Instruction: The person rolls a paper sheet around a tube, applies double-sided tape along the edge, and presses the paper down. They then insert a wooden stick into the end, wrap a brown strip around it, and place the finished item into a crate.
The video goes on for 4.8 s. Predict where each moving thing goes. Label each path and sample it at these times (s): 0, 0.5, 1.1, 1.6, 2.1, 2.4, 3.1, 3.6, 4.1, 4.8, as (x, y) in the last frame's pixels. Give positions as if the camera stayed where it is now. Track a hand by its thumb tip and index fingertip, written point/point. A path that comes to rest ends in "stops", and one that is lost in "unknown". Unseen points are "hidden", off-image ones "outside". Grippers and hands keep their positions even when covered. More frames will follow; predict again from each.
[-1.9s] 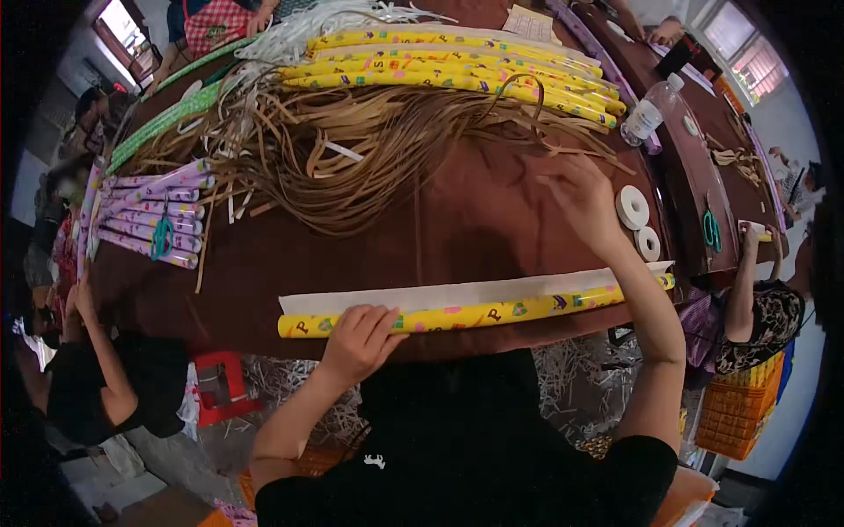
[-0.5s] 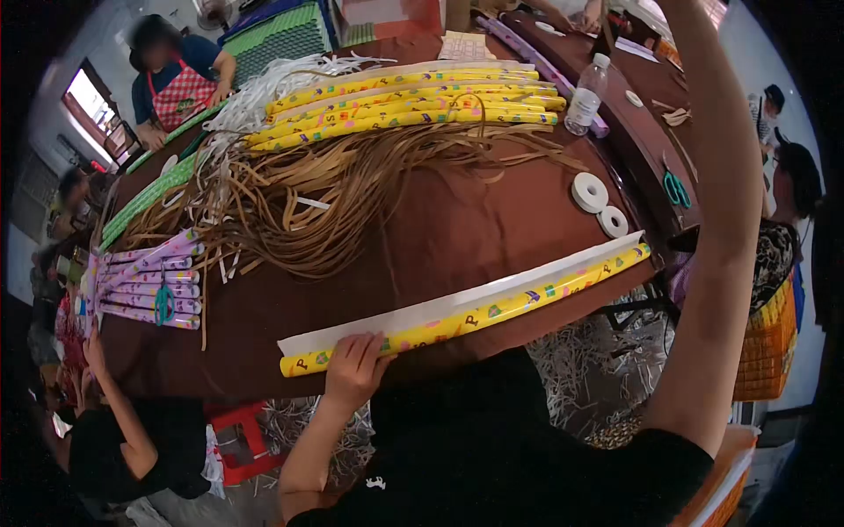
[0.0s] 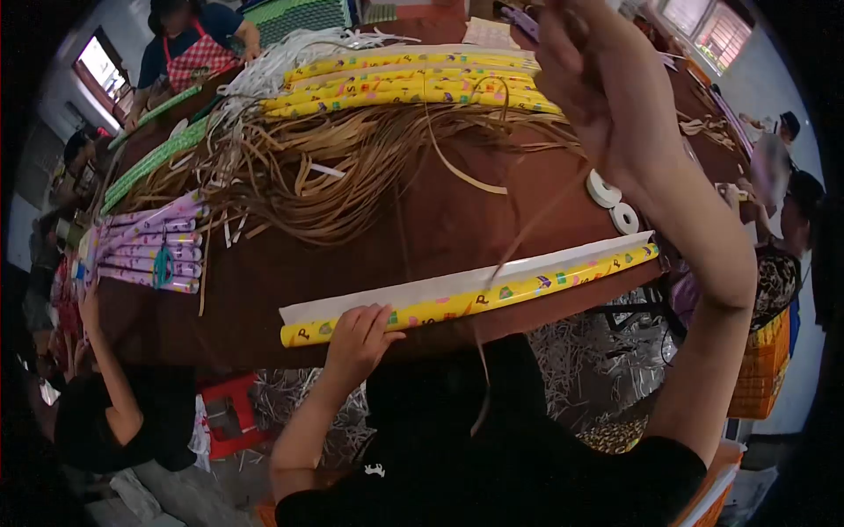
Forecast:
yellow patterned paper tube: (475, 300) (470, 304) (479, 300) (481, 297) (478, 298) (453, 304) (441, 301) (444, 301) (437, 302) (443, 306)
long brown paper strip: (538, 219) (565, 286) (582, 323) (553, 323) (532, 337) (490, 330) (447, 328) (428, 324) (417, 308) (430, 309)
left hand: (398, 337)/(389, 308) (393, 329)/(388, 307) (394, 326)/(388, 306) (393, 326)/(388, 307) (392, 325)/(388, 306) (396, 330)/(384, 303) (345, 306)/(347, 298) (344, 309)/(340, 293) (272, 328)/(266, 322) (278, 316)/(273, 313)
right hand: (586, 30)/(580, 53) (581, 277)/(572, 282) (594, 327)/(589, 332) (506, 261)/(513, 232) (493, 245)/(490, 227) (421, 265)/(414, 249) (373, 305)/(376, 315) (384, 322)/(384, 317) (384, 310)/(375, 298) (382, 299)/(376, 295)

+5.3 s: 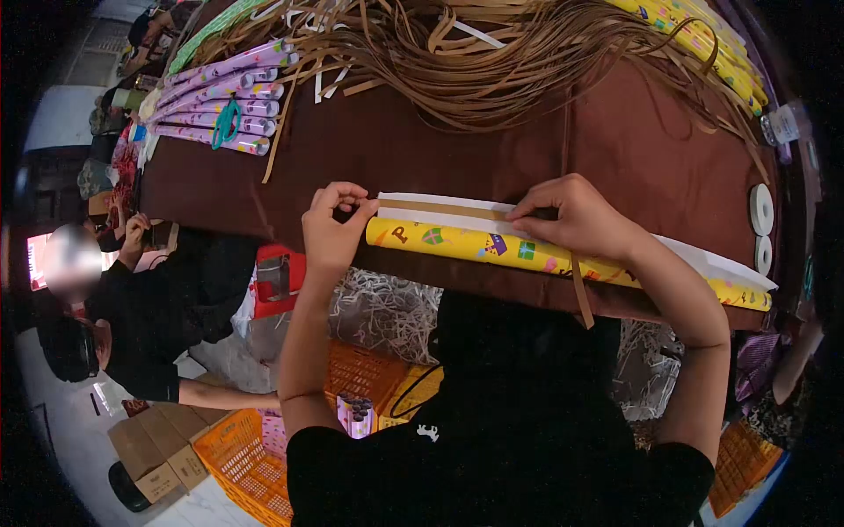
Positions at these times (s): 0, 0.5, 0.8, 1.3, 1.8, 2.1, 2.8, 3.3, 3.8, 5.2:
yellow patterned paper tube: (596, 269) (598, 268) (597, 268) (604, 268) (608, 275) (605, 264) (619, 271) (621, 270) (616, 268) (624, 286)
long brown paper strip: (575, 261) (574, 262) (574, 262) (576, 265) (578, 269) (573, 279) (633, 241) (630, 248) (634, 250) (645, 258)
left hand: (373, 204)/(360, 193) (373, 201)/(361, 192) (372, 201)/(360, 192) (375, 200)/(363, 183) (508, 246)/(505, 221) (503, 246)/(501, 222) (501, 244)/(505, 217) (505, 246)/(509, 218) (618, 271)/(619, 243) (589, 274)/(595, 246)
right hand: (522, 227)/(515, 217) (522, 225)/(517, 217) (522, 225)/(517, 217) (522, 229)/(515, 218) (527, 228)/(524, 217) (526, 227)/(530, 203) (695, 256)/(711, 240) (689, 252)/(706, 241) (686, 253)/(705, 238) (755, 291)/(756, 292)

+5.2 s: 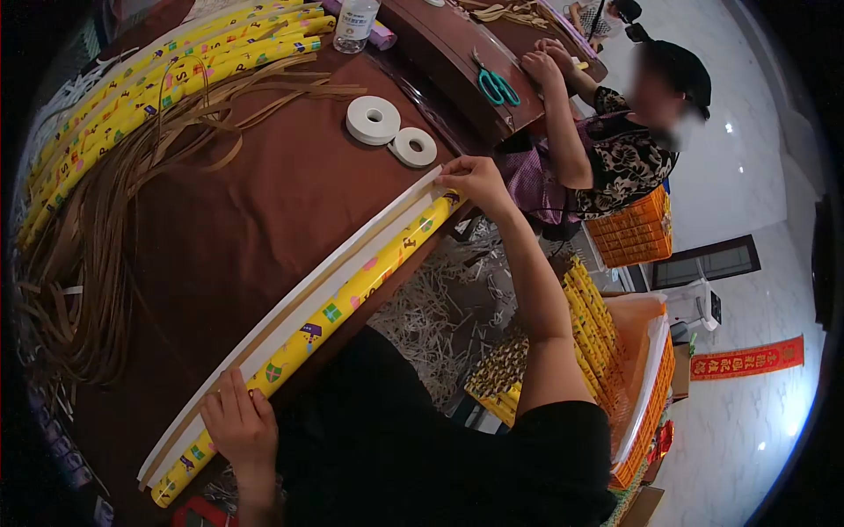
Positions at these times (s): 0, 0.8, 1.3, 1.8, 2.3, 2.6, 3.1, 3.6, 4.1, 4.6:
yellow patterned paper tube: (301, 345) (301, 343) (303, 342) (302, 342) (304, 342) (305, 342) (275, 358) (233, 403) (255, 390) (254, 379)
long brown paper strip: (274, 324) (275, 319) (277, 318) (276, 318) (279, 318) (277, 319) (256, 339) (212, 387) (229, 368) (237, 362)
left hand: (248, 390)/(230, 369) (250, 388)/(229, 367) (249, 388)/(229, 366) (250, 389)/(229, 366) (253, 390)/(230, 369) (254, 389)/(229, 368) (269, 391)/(230, 371) (266, 392)/(232, 380) (276, 397)/(237, 380) (255, 397)/(235, 381)
right hand: (438, 180)/(442, 178) (432, 182)/(441, 177) (439, 176)/(444, 161) (440, 176)/(443, 166) (444, 178)/(440, 171) (453, 176)/(440, 170) (452, 166)/(444, 162) (461, 158)/(463, 144) (273, 288)/(246, 268) (266, 347)/(265, 338)

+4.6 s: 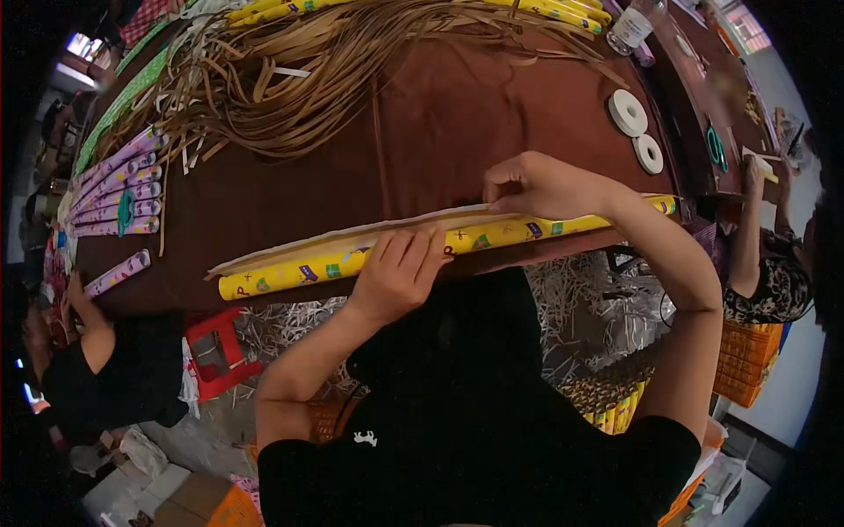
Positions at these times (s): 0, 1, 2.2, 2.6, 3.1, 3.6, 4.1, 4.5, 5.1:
yellow patterned paper tube: (459, 238) (513, 222) (456, 223) (452, 227) (470, 236) (510, 234) stops
long brown paper strip: (455, 215) (505, 197) (452, 195) (450, 212) hidden hidden hidden hidden hidden
left hand: (441, 257)/(439, 229) (432, 250)/(429, 223) (426, 249)/(430, 203) (421, 249)/(420, 227) (413, 262)/(425, 253) (483, 249)/(500, 204) (474, 236)/(493, 200) stops
right hand: (497, 218)/(498, 211) (538, 244)/(536, 203) (535, 209)/(538, 163) (521, 211)/(517, 201) (526, 248)/(509, 228) (520, 259)/(509, 234) (553, 264)/(554, 241) (609, 240)/(597, 244) (592, 245)/(593, 225)

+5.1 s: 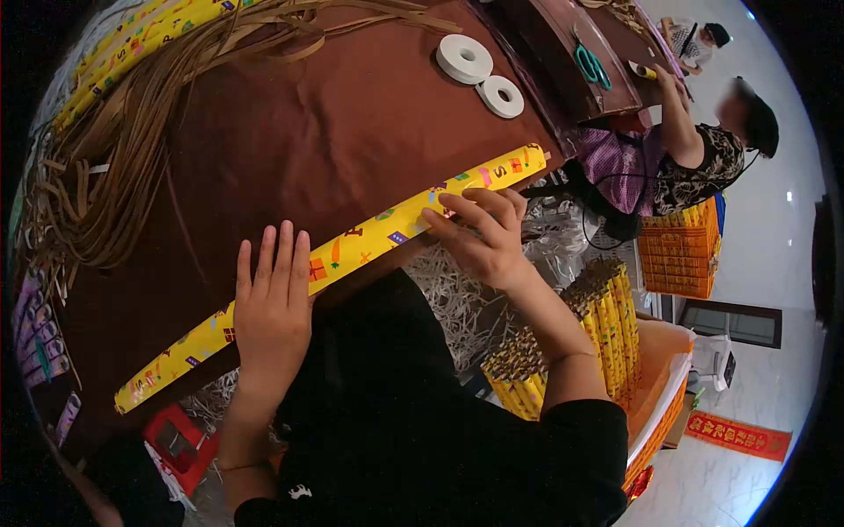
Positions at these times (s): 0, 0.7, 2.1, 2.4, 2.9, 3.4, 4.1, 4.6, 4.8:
yellow patterned paper tube: (335, 258) (335, 258) (347, 249) (352, 251) (354, 250) (348, 250) (321, 265) (315, 260) (319, 259)
right hand: (443, 233)/(430, 214) (447, 221)/(464, 212) (555, 172)/(557, 166) (551, 176)/(549, 158) (552, 172)/(544, 156) (554, 174)/(553, 157) (374, 264)/(343, 245) (362, 260)/(335, 247) (364, 259)/(334, 249)

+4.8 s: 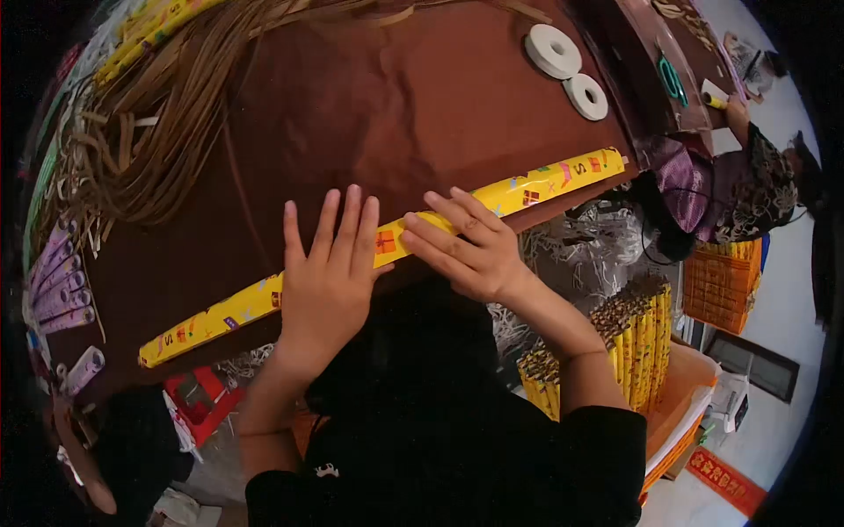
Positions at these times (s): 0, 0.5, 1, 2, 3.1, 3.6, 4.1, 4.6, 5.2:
yellow patterned paper tube: (390, 241) (410, 232) (413, 232) (421, 231) (413, 231) (408, 234) (403, 236) (399, 238) (396, 241)
left hand: (381, 260)/(369, 202) (383, 240)/(352, 183) (383, 242)/(349, 188) (377, 241)/(351, 187) (383, 243)/(355, 186) (401, 262)/(360, 187) (385, 248)/(357, 187) (387, 248)/(359, 187) (394, 262)/(361, 187)
right hand: (438, 247)/(409, 233) (400, 285)/(397, 226) (498, 249)/(523, 191) (551, 190)/(550, 208) (459, 285)/(465, 219) (428, 310)/(435, 227) (466, 279)/(490, 208) (429, 304)/(432, 236) (426, 304)/(420, 242)

